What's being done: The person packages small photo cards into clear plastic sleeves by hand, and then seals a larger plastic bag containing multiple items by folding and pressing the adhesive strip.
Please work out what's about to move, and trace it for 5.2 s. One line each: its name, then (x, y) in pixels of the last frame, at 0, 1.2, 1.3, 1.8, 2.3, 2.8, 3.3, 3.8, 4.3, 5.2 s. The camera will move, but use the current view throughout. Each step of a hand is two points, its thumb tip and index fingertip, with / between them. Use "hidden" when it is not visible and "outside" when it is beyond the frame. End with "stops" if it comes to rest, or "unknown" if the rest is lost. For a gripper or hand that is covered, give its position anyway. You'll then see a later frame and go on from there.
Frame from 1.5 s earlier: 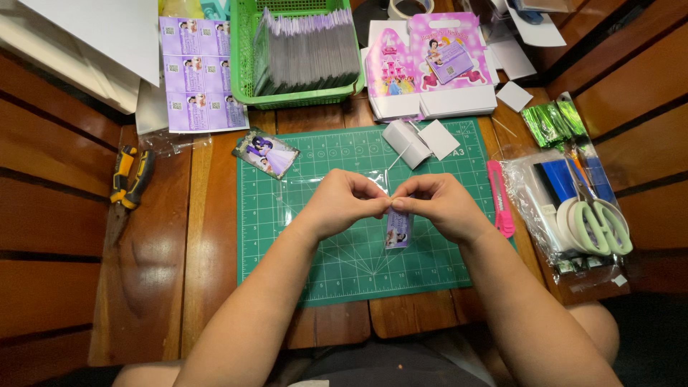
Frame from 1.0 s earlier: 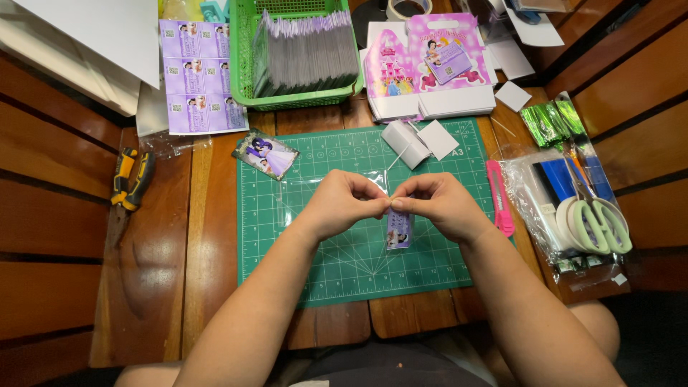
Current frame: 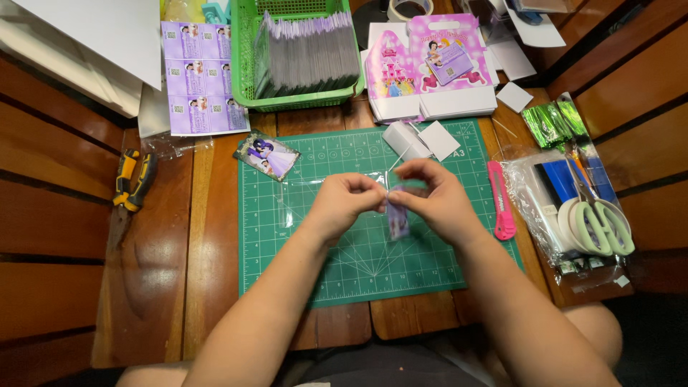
purple printed header label: (397, 217) (391, 200) (391, 202) (390, 207) (403, 216) (444, 204) (427, 192) (435, 178) (392, 190) (385, 192)
left hand: (384, 196)/(387, 192) (385, 194)/(380, 192) (380, 193)/(374, 192) (370, 189)/(370, 188) (382, 202)/(397, 215) (363, 202)/(360, 198) (351, 202)/(350, 194) (350, 203)/(354, 193) (352, 201)/(353, 198) (357, 193)/(357, 188)
right hand: (388, 198)/(396, 173) (408, 186)/(409, 195) (411, 185)/(413, 193) (419, 196)/(407, 192) (408, 213)/(414, 208) (446, 194)/(456, 184) (420, 188)/(427, 171) (434, 175)/(435, 161) (388, 191)/(386, 175) (382, 192)/(380, 176)

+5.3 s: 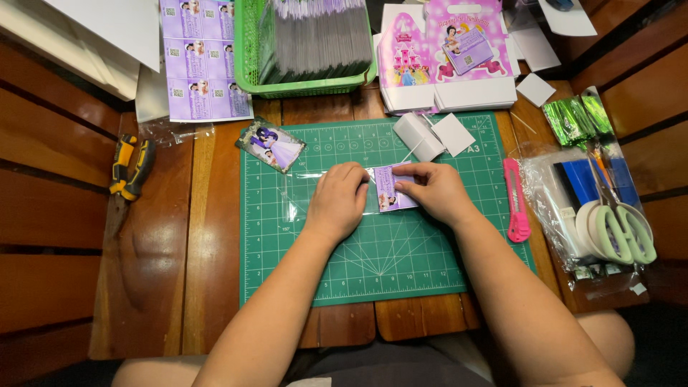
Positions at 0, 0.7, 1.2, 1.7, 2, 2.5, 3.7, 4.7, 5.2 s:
purple printed header label: (397, 187) (397, 188) (396, 188) (398, 188) (397, 179) (373, 185) stops
clear plastic sleeve: (341, 195) (341, 195) (341, 195) (346, 194) (350, 161) (326, 205) (299, 207) (303, 205) (305, 206)
left hand: (366, 187)/(365, 182) (365, 187)/(363, 187) (377, 195)/(372, 180) (384, 210)/(376, 172) (353, 211)/(347, 191) (342, 222)/(337, 179) (368, 194)/(360, 171) (372, 194)/(368, 178) (373, 228)/(385, 209)
right hand: (392, 187)/(390, 170) (394, 187)/(392, 169) (394, 188)/(391, 171) (402, 184)/(402, 174) (414, 184)/(409, 170) (384, 179)/(381, 168) (378, 185)/(376, 180) (392, 175)/(385, 166) (391, 174)/(384, 164)

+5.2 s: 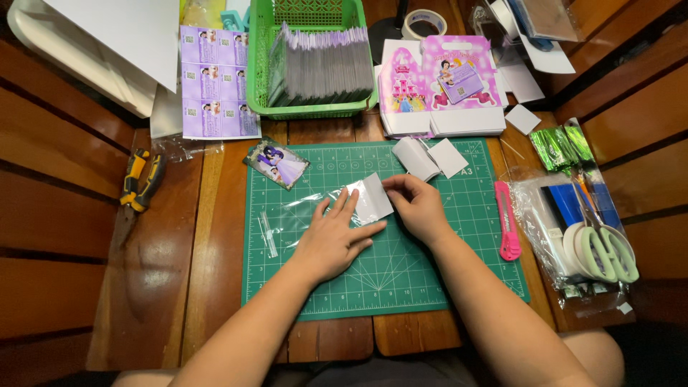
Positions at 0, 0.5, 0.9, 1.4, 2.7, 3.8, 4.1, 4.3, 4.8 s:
left hand: (372, 241)/(383, 224) (379, 247)/(370, 211) (366, 231)/(357, 212) (343, 219)/(344, 213) (344, 220)/(344, 213) (371, 209)/(351, 179) (368, 187)/(351, 178) (364, 178)/(352, 177) (363, 180)/(352, 177)
right hand: (390, 192)/(383, 181) (380, 199)/(376, 178) (370, 203)/(360, 195) (368, 206)/(358, 197) (365, 208)/(357, 200) (374, 237)/(365, 224) (374, 239)/(365, 226) (375, 237)/(366, 227) (363, 189)/(377, 185)

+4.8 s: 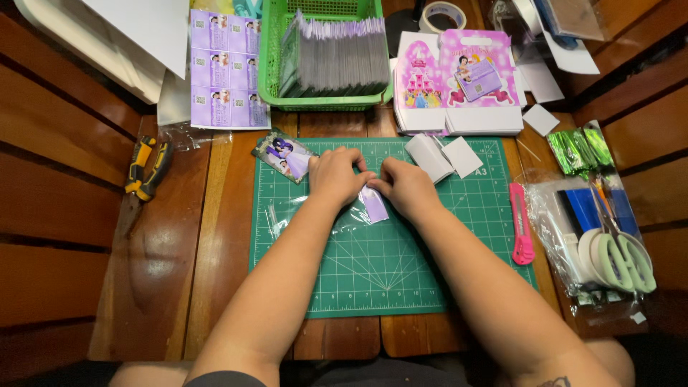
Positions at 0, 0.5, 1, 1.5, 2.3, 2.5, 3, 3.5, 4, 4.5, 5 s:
purple printed header label: (373, 203) (374, 202) (374, 202) (374, 199) (376, 191) (367, 226) (372, 228) (358, 232) (362, 230) (370, 233) (372, 238)
clear plastic sleeve: (320, 213) (321, 213) (322, 213) (322, 213) (360, 158) (356, 172) (373, 175) (377, 166) (368, 166) (371, 182) (375, 192)
photo card with purple dress: (284, 156) (284, 156) (284, 156) (284, 156) (284, 156) (284, 156) (284, 156) (286, 150) (271, 162) (439, 109) (404, 125)
left hand: (374, 176)/(362, 173) (374, 177)/(362, 172) (373, 175)/(361, 171) (377, 178)/(359, 172) (368, 162)/(374, 175) (356, 162)/(360, 158) (362, 162)/(366, 153) (341, 159)/(346, 151) (353, 161)/(358, 154) (367, 169)/(371, 169) (373, 173)/(373, 177)
right hand: (373, 185)/(387, 181) (385, 227)/(398, 201) (365, 190)/(386, 188) (372, 222)/(386, 186) (393, 190)/(385, 193) (384, 226)/(373, 228) (321, 163)/(319, 148) (290, 160)/(303, 134) (292, 164)/(284, 147) (448, 111)/(459, 89) (419, 123)/(424, 96)

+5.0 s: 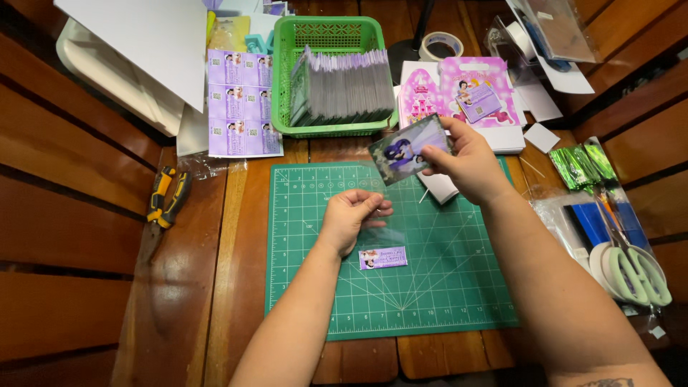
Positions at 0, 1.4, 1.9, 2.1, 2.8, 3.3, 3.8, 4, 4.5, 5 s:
photo card with purple dress: (410, 149) (401, 156) (395, 170) (394, 174) (386, 197) (386, 209) (385, 215) (388, 211) (386, 213) (386, 218)
left hand: (381, 195)/(382, 198) (383, 198)/(386, 197) (385, 187)/(380, 177) (379, 181)/(363, 163) (378, 168)/(372, 167) (377, 169)/(373, 170) (379, 169)/(374, 170) (375, 173)/(376, 173) (371, 183)/(386, 194) (375, 182)/(391, 195)
right hand: (423, 147)/(427, 122) (415, 146)/(413, 113) (405, 147)/(398, 131) (402, 152)/(398, 135) (392, 179)/(386, 163) (394, 180)/(393, 170) (395, 198)/(391, 182) (395, 189)/(393, 173) (396, 186)/(393, 177) (392, 193)/(389, 183)

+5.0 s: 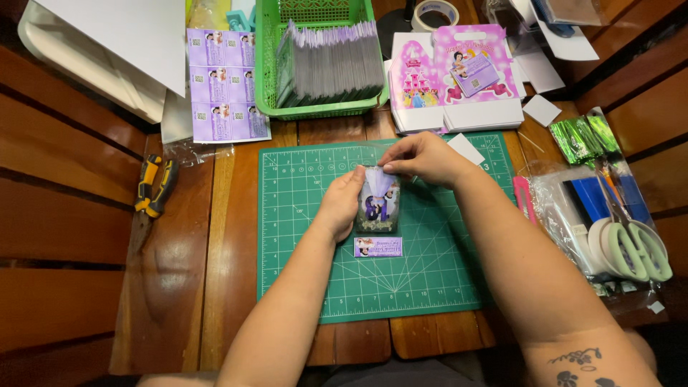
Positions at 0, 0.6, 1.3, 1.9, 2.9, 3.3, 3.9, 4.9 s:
purple printed header label: (378, 246) (376, 248) (378, 245) (378, 243) (379, 237) (379, 232) (383, 241) (387, 245)
clear plastic sleeve: (377, 198) (377, 199) (377, 198) (378, 196) (373, 186) (371, 181) (378, 195) (381, 201)
left hand: (364, 163)/(382, 176) (363, 160)/(381, 175) (360, 161)/(380, 161) (360, 161)/(380, 159) (348, 157)/(372, 154) (348, 150)/(370, 147) (371, 176)/(373, 168) (372, 177)/(373, 166)
right hand: (382, 174)/(379, 163) (382, 178)/(379, 168) (381, 177)/(380, 165) (385, 175)/(385, 166) (385, 171)/(394, 127) (369, 229)/(375, 168) (395, 163)/(391, 150) (390, 165)/(389, 158)

